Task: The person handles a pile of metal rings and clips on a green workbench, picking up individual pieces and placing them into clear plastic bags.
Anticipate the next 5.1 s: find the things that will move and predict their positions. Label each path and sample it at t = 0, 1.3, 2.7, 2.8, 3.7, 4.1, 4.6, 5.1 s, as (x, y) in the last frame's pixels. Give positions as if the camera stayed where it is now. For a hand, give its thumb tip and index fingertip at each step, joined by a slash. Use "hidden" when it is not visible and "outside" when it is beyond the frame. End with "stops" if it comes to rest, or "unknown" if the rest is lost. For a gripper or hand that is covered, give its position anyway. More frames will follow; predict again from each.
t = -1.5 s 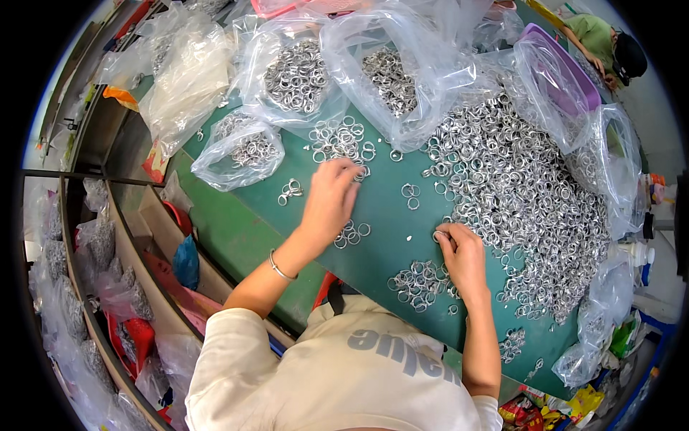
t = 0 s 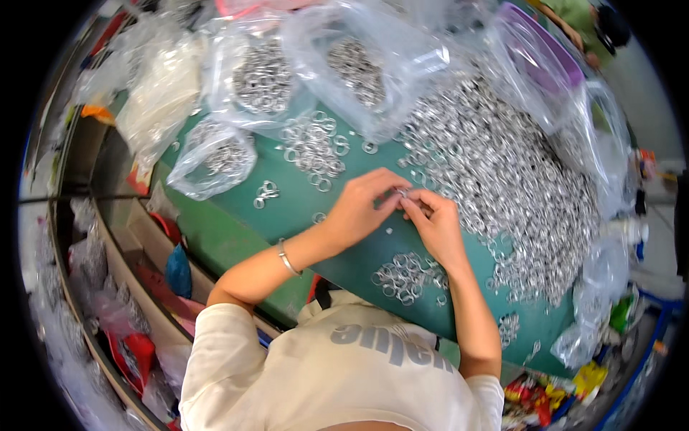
small silver ring: hidden hidden (397, 192) (400, 193) (375, 175) (363, 167) (377, 184) (399, 188)
left hand: (397, 197)/(407, 184) (389, 199)/(404, 182) (389, 200)/(396, 187) (392, 201)/(400, 187) (399, 167)/(397, 159) (359, 167)/(363, 160) (373, 185)/(374, 180) (395, 185)/(398, 177)
right hand: (401, 203)/(400, 198) (469, 316)/(482, 304) (428, 201)/(429, 196) (426, 200)/(426, 196) (446, 206)/(450, 199) (415, 183)/(422, 163) (473, 176)/(482, 162) (436, 194)/(433, 179)

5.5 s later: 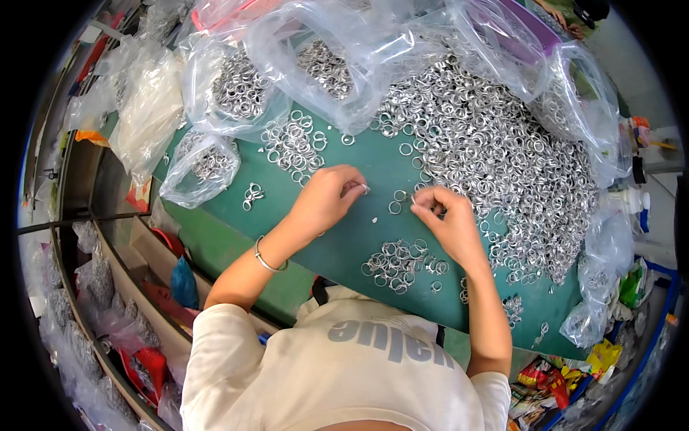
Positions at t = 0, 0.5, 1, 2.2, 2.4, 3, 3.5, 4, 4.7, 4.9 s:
bunch of small silver rings: (512, 310) (512, 310) (512, 310) (512, 310) (512, 310) (512, 310) (512, 310) (498, 316) (455, 338) (453, 341)
small silver ring: (365, 190) (283, 222) (286, 222) (367, 235) (459, 272) (519, 317) hidden hidden hidden hidden
left hand: (360, 187)/(360, 183) (278, 221)/(286, 212) (281, 224)/(284, 214) (364, 242)/(367, 227) (380, 250)/(390, 229) (364, 230)/(369, 215) (398, 323)/(410, 322) (470, 312)/(474, 330) (462, 319)/(468, 330) (465, 328)/(463, 338)
right hand: (415, 209)/(420, 200) (351, 232)/(347, 213) (327, 225)/(325, 206) (370, 246)/(370, 232) (462, 278)/(465, 272) (519, 322)/(526, 315) (506, 321)/(527, 298) (478, 317)/(491, 299) (483, 333)/(491, 330) (535, 306)/(543, 301)

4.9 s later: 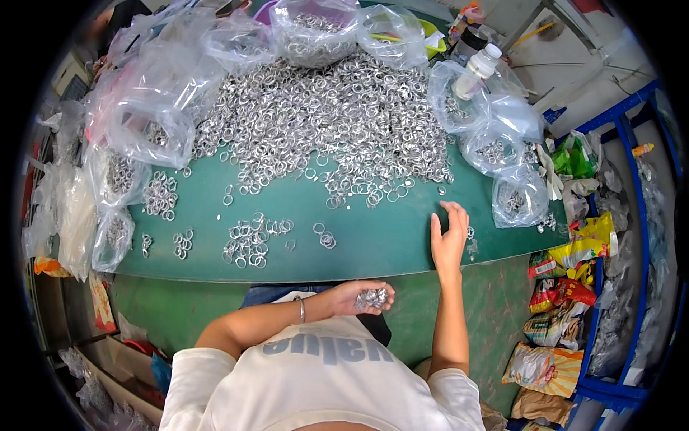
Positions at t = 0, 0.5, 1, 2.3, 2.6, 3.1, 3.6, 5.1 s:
bunch of small silver rings: (371, 298) (392, 275) (495, 150) hidden hidden hidden hidden hidden
few silver rings: (324, 236) (324, 236) hidden hidden hidden hidden (144, 268) (137, 241)
left hand: (383, 282)/(389, 293) (407, 254)/(409, 270) (497, 128)/(500, 132) (308, 270)/(335, 281) (307, 265)/(335, 275) (255, 290)/(265, 307) (135, 265)/(138, 250) (126, 244)/(127, 218)
right hand: (437, 216)/(442, 205) (424, 225)/(430, 213) (421, 225)/(428, 217) (327, 263)/(317, 240) (320, 298)/(309, 278) (314, 253)/(305, 242) (327, 236)/(323, 229) (329, 234)/(324, 231)

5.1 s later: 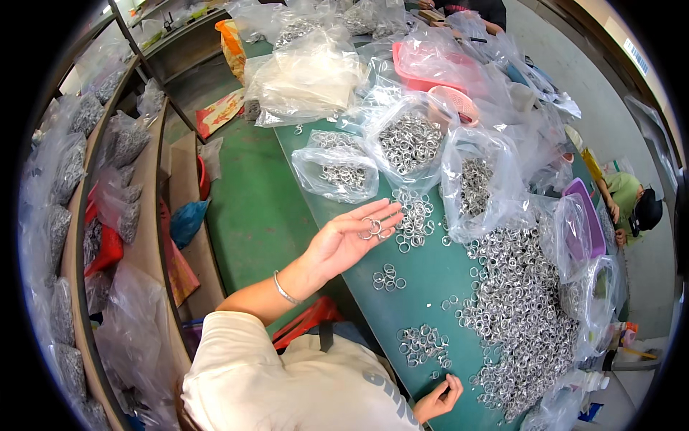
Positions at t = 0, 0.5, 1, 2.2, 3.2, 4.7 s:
few silver rings: (372, 228) (383, 248) (364, 246) (342, 251) (379, 308) hidden
left hand: (371, 225)/(388, 200) (385, 245)/(407, 227) (362, 237)/(375, 224) (338, 245)/(358, 222) (389, 291)/(404, 294) (413, 335)/(437, 328)
right hand: (446, 381)/(446, 377) (444, 373)/(446, 367) (365, 305)/(368, 290) (358, 247)/(360, 235) (450, 349)/(455, 342) (411, 370)/(447, 348)

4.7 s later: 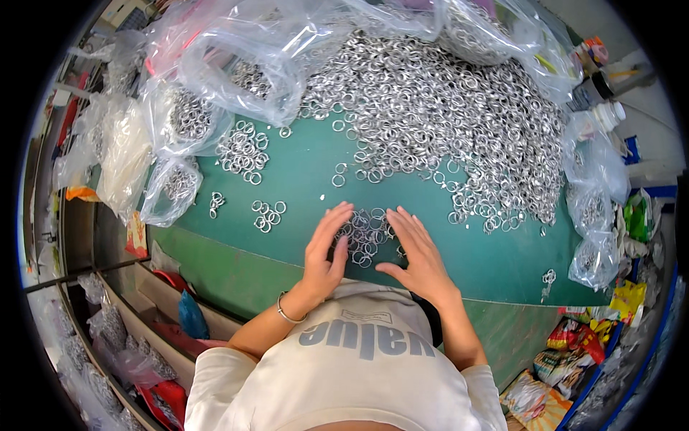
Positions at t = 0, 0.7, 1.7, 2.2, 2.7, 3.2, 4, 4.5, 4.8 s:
bunch of large silver rings: (364, 236) (351, 243) (351, 243) (351, 243) (351, 243) (355, 242) (362, 286) (340, 293) (344, 271)
silver ring with flat face: hidden hidden hidden hidden hidden hidden hidden (389, 254) (421, 241)
left hand: (340, 237)/(350, 211) (349, 278)/(367, 275) (353, 279)/(371, 274) (356, 273)/(374, 267) (349, 268)/(372, 271) (358, 251)/(391, 265) (366, 253)/(390, 264) (345, 267)/(379, 284) (343, 243)/(384, 249)
right hand: (380, 265)/(390, 216) (377, 248)/(372, 232) (401, 228)/(388, 227) (307, 184)/(301, 191) (390, 232)/(381, 203) (374, 269)/(381, 227) (371, 286)/(368, 274) (391, 258)/(390, 255) (433, 240)/(424, 229)

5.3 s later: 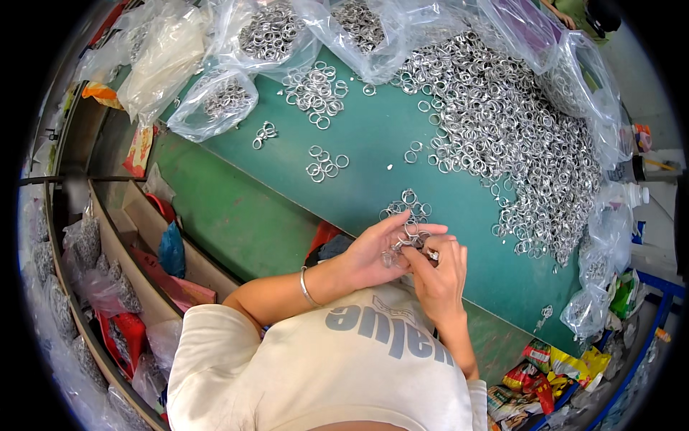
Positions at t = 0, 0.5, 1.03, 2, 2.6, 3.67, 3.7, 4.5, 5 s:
bunch of large silver rings: (406, 244) (413, 238) (414, 235) (360, 242) (361, 255) (370, 259) (368, 259) (324, 255) (428, 191)
silver ring with flat face: (433, 255) (434, 252) (452, 242) (242, 96) hidden hidden hidden hidden hidden
left hand: (409, 211)/(445, 229) (411, 209)/(447, 223) (408, 205)/(441, 214) (361, 214)/(381, 227) (376, 234)/(394, 245) (368, 224)/(394, 246) (368, 225)/(392, 244) (326, 229)/(344, 241) (421, 156)/(453, 163)
right hand: (410, 260)/(408, 249) (402, 249)/(408, 240) (414, 241)/(424, 234) (245, 95)/(245, 97) (307, 114)/(288, 107) (378, 261)/(372, 236) (377, 267)/(370, 242) (405, 240)/(397, 234) (469, 220)/(471, 192)

